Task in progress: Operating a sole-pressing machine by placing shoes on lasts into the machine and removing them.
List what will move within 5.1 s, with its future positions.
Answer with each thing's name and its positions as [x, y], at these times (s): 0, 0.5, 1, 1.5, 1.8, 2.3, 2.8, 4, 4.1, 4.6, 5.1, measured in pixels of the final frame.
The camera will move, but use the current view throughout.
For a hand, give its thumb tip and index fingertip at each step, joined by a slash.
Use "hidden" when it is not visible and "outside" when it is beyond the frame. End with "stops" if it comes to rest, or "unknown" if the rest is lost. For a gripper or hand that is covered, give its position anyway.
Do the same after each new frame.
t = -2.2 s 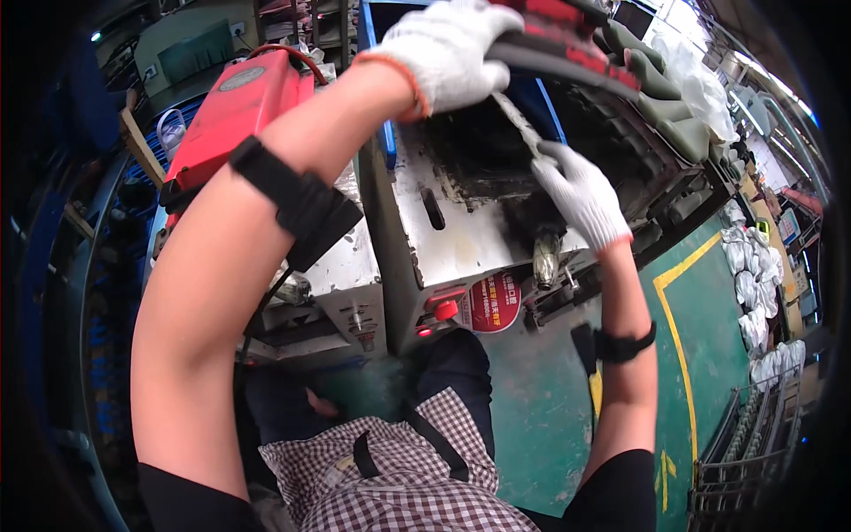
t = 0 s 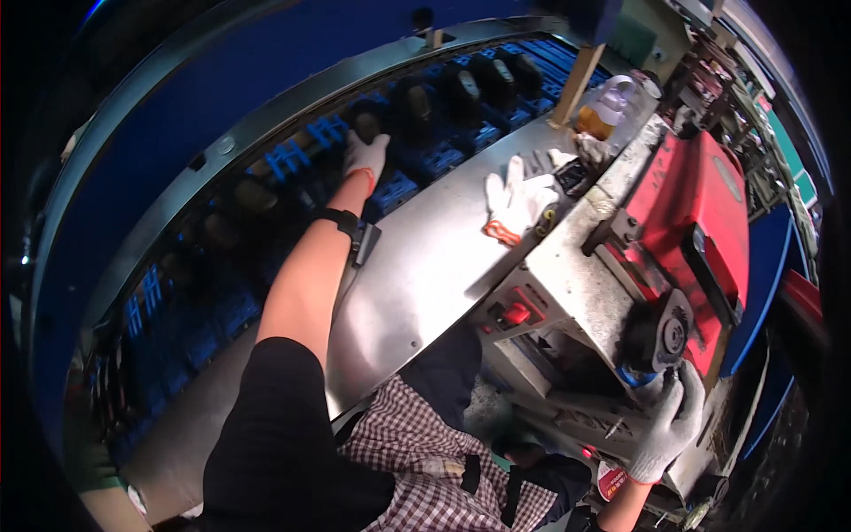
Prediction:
red press lid with blue surround: [802, 306] [802, 306] [802, 306] [802, 306] [802, 306] hidden hidden [764, 386] [765, 384] [769, 389] [768, 392]
red press lid with black handle: [691, 226] [691, 226] [691, 226] [691, 226] [691, 226] [691, 226] [691, 226] [691, 226] [691, 226] [691, 226] [718, 230]
black shoe on green last: [368, 124] [384, 136] [384, 136] hidden hidden hidden hidden hidden hidden hidden hidden
black shoe on green last: hidden [268, 188] [287, 184] [563, 280] [717, 438] [761, 402] [750, 375] hidden hidden hidden hidden
left hand: [391, 135]/[352, 126] [282, 173]/[248, 198] [277, 187]/[289, 183] [478, 326]/[541, 296] [699, 447]/[696, 373] unknown
right hand: [678, 387]/[685, 367] [683, 385]/[690, 367] [681, 382]/[686, 363] [604, 458]/[671, 402] [693, 524]/[710, 437] [764, 408]/[777, 391] [741, 395]/[761, 378] [719, 510]/[730, 504] [735, 488]/[747, 482] [746, 458]/[750, 452] [747, 458]/[749, 455]

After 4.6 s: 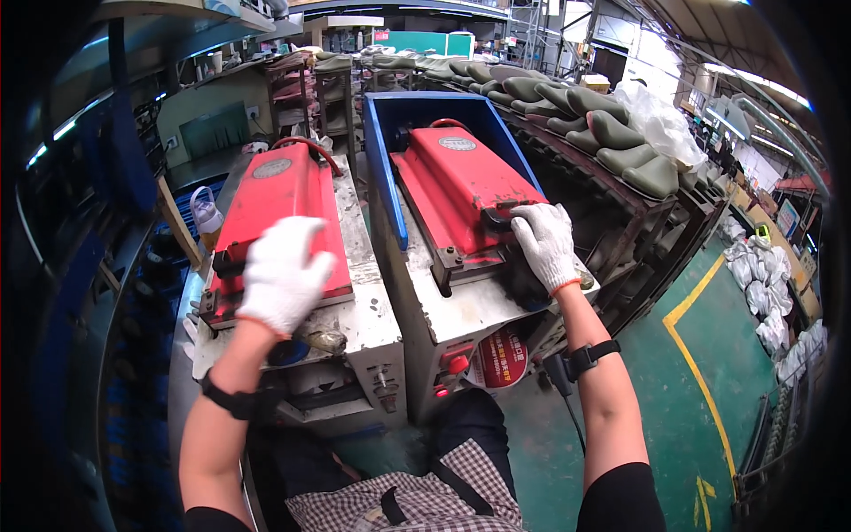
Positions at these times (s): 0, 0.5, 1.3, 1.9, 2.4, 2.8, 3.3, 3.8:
left hand: [323, 255]/[317, 228] [306, 259]/[280, 259] [285, 256]/[270, 250] stops

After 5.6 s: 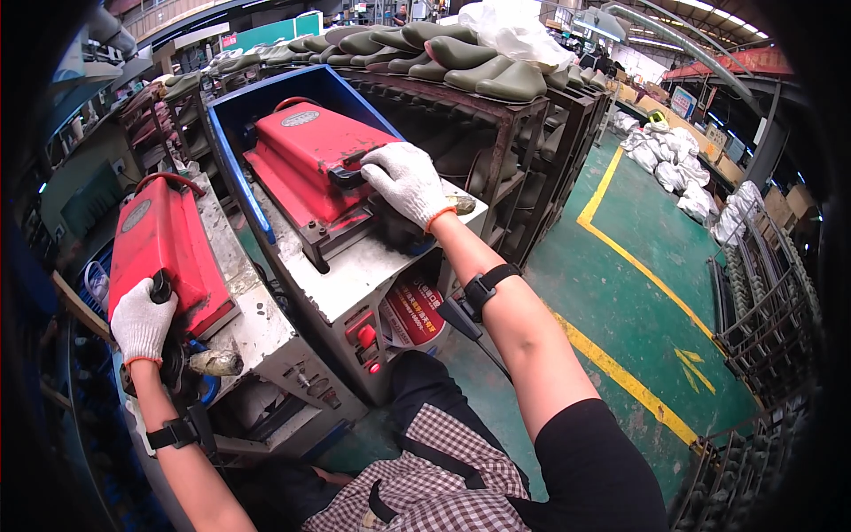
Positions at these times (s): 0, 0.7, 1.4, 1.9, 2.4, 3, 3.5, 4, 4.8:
red press lid with black handle: [160, 246] [160, 246] [159, 247] [159, 247] [161, 246] [145, 264] [142, 271] [139, 255] [99, 228]
rotary lock lever with taped handle: [195, 362] [195, 362] [195, 362] [195, 362] [195, 362] [195, 362] [176, 389] [166, 392] [160, 420]
left hand: [169, 293]/[155, 295] [169, 292]/[155, 295] [169, 293]/[154, 294] [169, 292]/[154, 295] [171, 290]/[156, 292] [185, 294]/[164, 290] [184, 289]/[171, 292] [123, 273]/[115, 261] [135, 107]/[136, 85]
right hand: [367, 171]/[369, 166] [368, 170]/[370, 166] [368, 170]/[369, 166] [369, 170]/[369, 166] [370, 169]/[371, 164] [308, 227]/[302, 209] [217, 458]/[188, 434] [210, 451]/[200, 448] [122, 328]/[114, 335]

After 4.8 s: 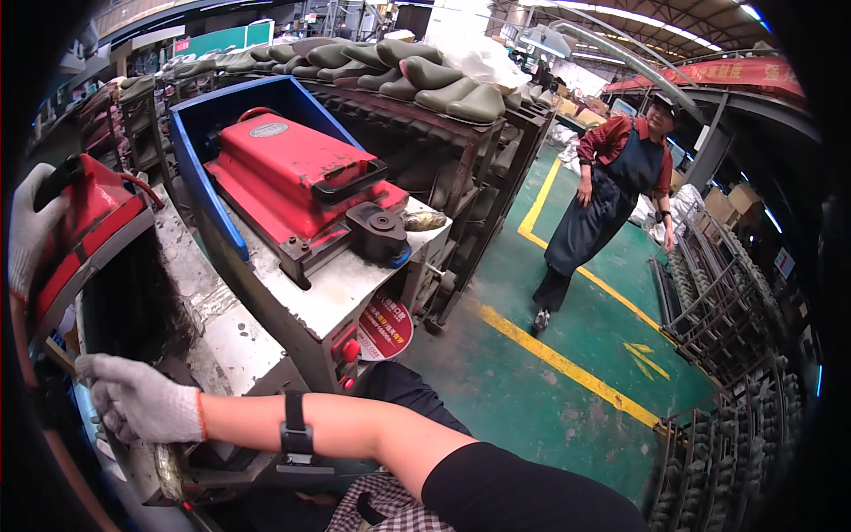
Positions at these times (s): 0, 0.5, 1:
red press lid with black handle: [86, 233] [65, 251] [54, 262]
right hand: [94, 359]/[84, 368] [76, 412]/[72, 409] [116, 315]/[120, 271]

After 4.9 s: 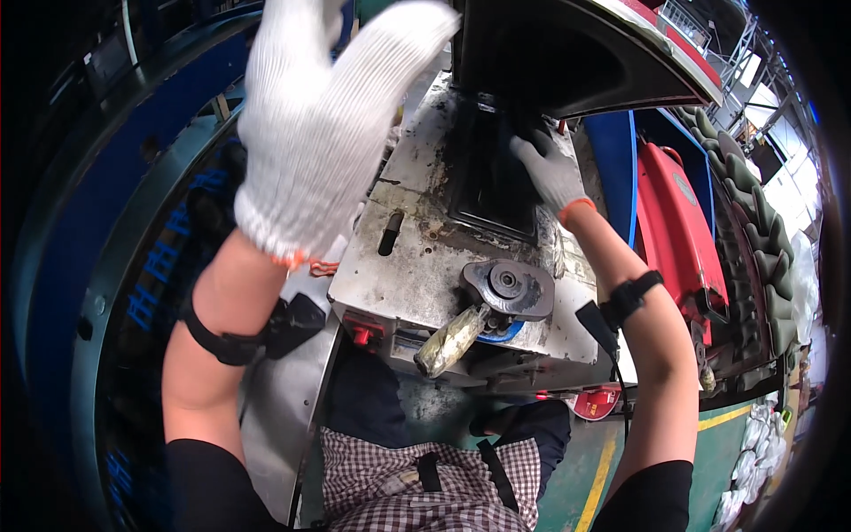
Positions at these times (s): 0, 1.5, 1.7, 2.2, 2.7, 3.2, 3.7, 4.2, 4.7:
red press lid with blue surround: [678, 233] [678, 233] [678, 233] [678, 233] [689, 248] [771, 231] [675, 170] stops
red press lid with black handle: [585, 53] [524, 149] [518, 144] [496, 156] stops
rotary lock lever with taped handle: [701, 359] [701, 359] [701, 359] [687, 360] [691, 369] stops
rotary lock lever with taped handle: [483, 310] [483, 308] [512, 279] stops
black shoe on green last: hidden hidden hidden hidden hidden [662, 241] [698, 310] [333, 316] [169, 241]
left hand: [441, 35]/outside [557, 239]/[518, 221] [553, 240]/[516, 217] [640, 231]/[630, 211] [665, 322]/[677, 295] [764, 209]/[767, 190] [735, 285]/[688, 195] [358, 379]/[363, 325] [203, 224]/[203, 231]
right hand: [516, 139]/[534, 128] [488, 338]/[437, 326] [593, 338]/[532, 323] [712, 360]/[706, 358] [688, 392]/[699, 371] [660, 276]/[683, 247] [728, 303]/[710, 291] [541, 330]/[540, 282] [522, 298]/[525, 263]

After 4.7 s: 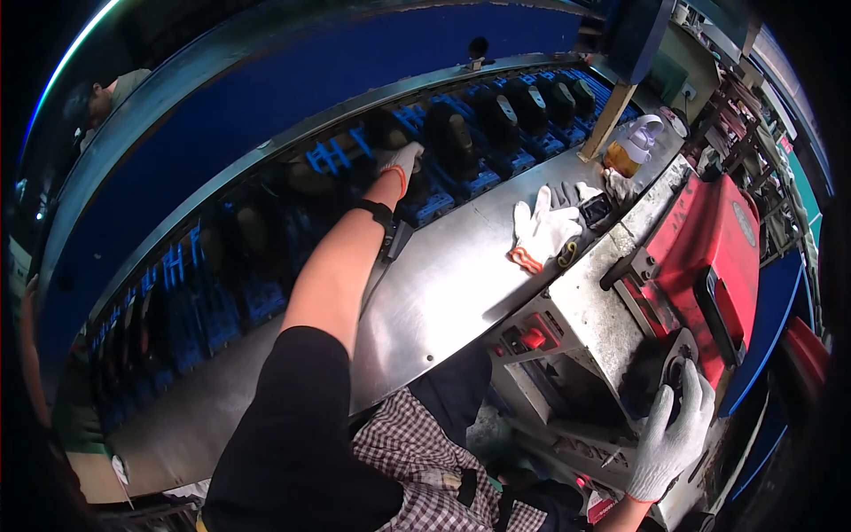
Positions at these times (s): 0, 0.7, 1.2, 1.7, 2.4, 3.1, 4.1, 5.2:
red press lid with blue surround: [807, 359] [807, 359] [807, 359] [807, 359] hidden hidden [766, 436] [762, 425]
red press lid with black handle: [705, 266] [705, 266] [705, 266] [705, 266] [705, 266] [705, 266] [705, 266] [728, 276]
black shoe on green last: [391, 137] [415, 150] [415, 150] hidden hidden hidden hidden hidden
black shoe on green last: [299, 189] [297, 182] [345, 224] [696, 452] [750, 427] [746, 467] hidden hidden
left hand: [432, 147]/[424, 152] [330, 160]/[282, 189] [316, 232]/[344, 212] [618, 482]/[650, 388] unknown
right hand: [670, 393]/[689, 368] [672, 392]/[690, 364] [676, 397]/[696, 371] outside/[691, 452] [743, 436]/[762, 418] [715, 509]/[731, 495] unknown

